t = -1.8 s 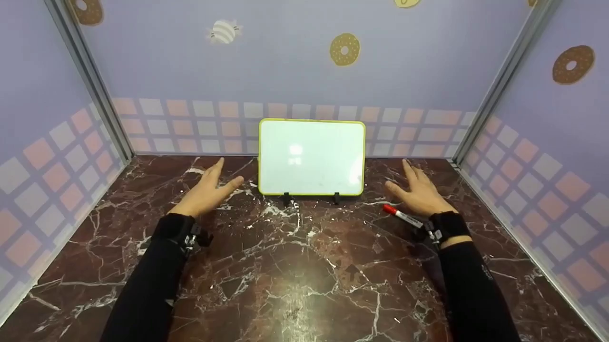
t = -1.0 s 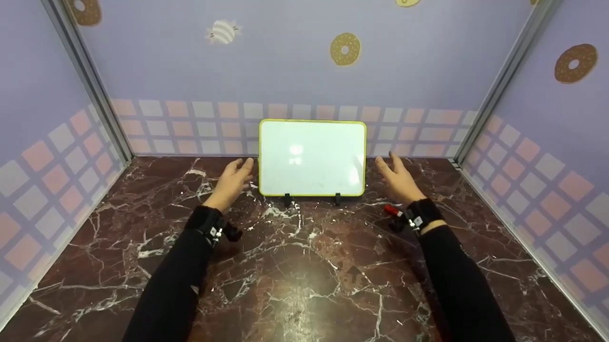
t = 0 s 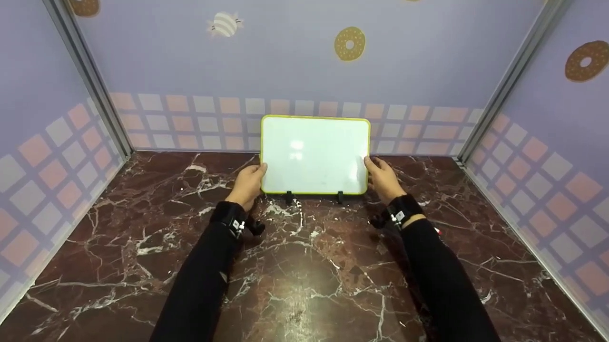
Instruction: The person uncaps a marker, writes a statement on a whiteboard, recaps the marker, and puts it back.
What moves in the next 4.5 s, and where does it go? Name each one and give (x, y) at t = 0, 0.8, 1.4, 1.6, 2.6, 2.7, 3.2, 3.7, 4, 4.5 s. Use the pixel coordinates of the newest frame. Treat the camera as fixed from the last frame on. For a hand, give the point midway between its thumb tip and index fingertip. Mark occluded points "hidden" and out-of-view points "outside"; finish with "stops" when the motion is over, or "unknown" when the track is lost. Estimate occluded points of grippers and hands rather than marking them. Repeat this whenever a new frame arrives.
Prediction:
yellow-framed whiteboard with stand: (315, 155) (315, 155) (315, 159) (315, 160) (316, 172) (317, 173) (317, 179) (317, 185) (317, 188) (318, 191)
left hand: (264, 162) (262, 165) (262, 169) (262, 171) (261, 184) (261, 185) (261, 193) (260, 200) (259, 203) (259, 206)
right hand: (366, 154) (356, 164) (356, 168) (358, 170) (360, 181) (360, 183) (362, 189) (363, 194) (363, 197) (363, 200)

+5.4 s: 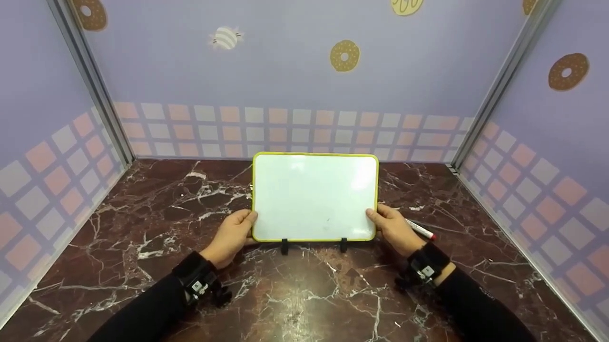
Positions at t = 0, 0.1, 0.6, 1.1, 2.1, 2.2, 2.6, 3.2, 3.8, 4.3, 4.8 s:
white marker with red end: (417, 227) (417, 227) (417, 227) (417, 227) (417, 227) (417, 227) (398, 219) (398, 219) (396, 208) (393, 192) (389, 183)
red marker cap: hidden hidden hidden (388, 213) (388, 213) (388, 213) (389, 213) (389, 213) (391, 200) (395, 178) (395, 165)
right hand: (359, 205) (360, 205) (367, 199) (380, 192) (392, 209) (392, 210) (394, 216) (397, 219) (397, 207) (396, 188) (393, 177)

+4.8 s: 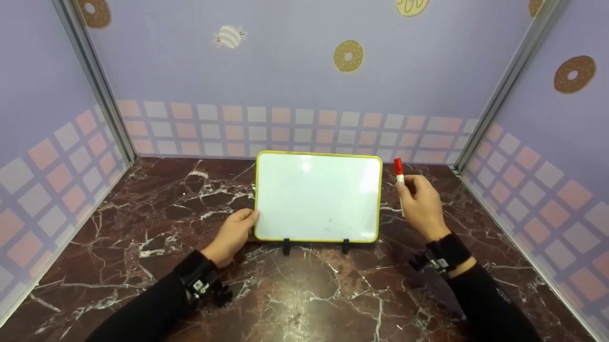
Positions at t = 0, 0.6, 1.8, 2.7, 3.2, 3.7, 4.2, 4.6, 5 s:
white marker with red end: (402, 186) (388, 183) (347, 197) (329, 221) stops
red marker cap: (399, 166) (382, 164) (336, 181) (311, 210) (305, 219) stops
left hand: (259, 212) (254, 196) (289, 181) (307, 203) (308, 217) (308, 224) stops
right hand: (396, 178) (381, 177) (339, 193) (319, 217) (317, 221) (316, 224) (318, 226) stops

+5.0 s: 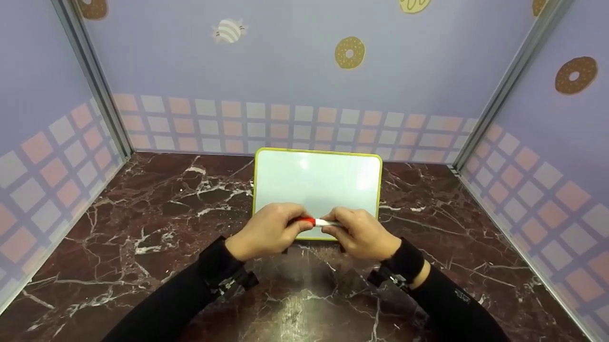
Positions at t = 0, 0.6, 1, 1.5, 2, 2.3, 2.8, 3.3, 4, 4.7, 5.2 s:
white marker with red end: (326, 223) (327, 224) (328, 225) (328, 224) (339, 211) (345, 203) (344, 204) (340, 208) (332, 214) (322, 219) (310, 221)
red marker cap: (307, 220) (310, 222) (312, 224) (312, 224) (295, 212) (285, 205) (271, 195) (254, 188) (225, 186) (208, 198) (206, 199)

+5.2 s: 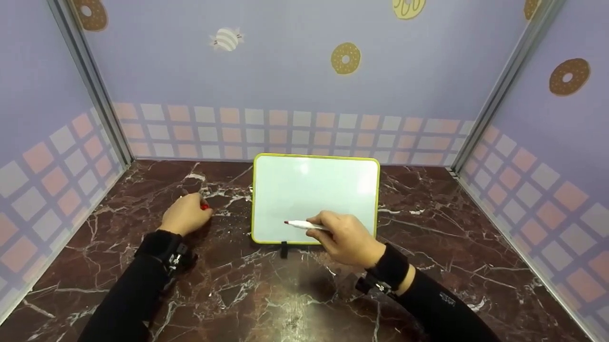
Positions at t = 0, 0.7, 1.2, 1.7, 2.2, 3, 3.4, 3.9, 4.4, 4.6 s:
white marker with red end: (308, 225) (306, 226) (298, 226) (290, 230) (291, 233) (298, 226) (302, 219) (309, 217) stops
left hand: (206, 206) (205, 199) (210, 167) (264, 205) (277, 230) (274, 224) (275, 220) (282, 220) stops
right hand: (306, 226) (302, 227) (294, 227) (286, 231) (286, 233) (292, 222) (297, 215) stops

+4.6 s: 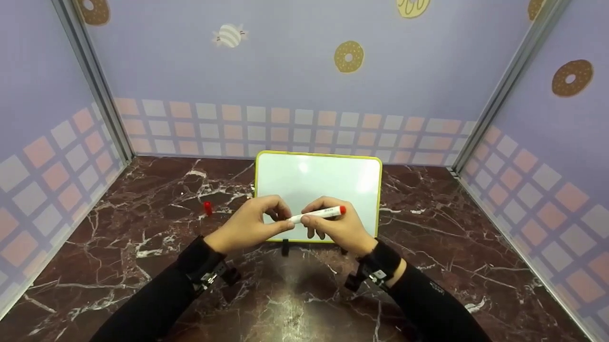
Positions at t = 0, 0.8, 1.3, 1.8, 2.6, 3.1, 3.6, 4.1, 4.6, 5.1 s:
white marker with red end: (314, 215) (315, 214) (317, 210) (318, 209) (319, 208) (319, 206) (319, 205) (316, 201) (310, 197) (308, 194)
left hand: (289, 220) (290, 219) (289, 214) (265, 186) (264, 192) (267, 196) stops
right hand: (300, 214) (301, 213) (304, 209) (306, 206) (306, 205) (306, 203) (306, 202) (303, 198) (298, 193) (295, 190)

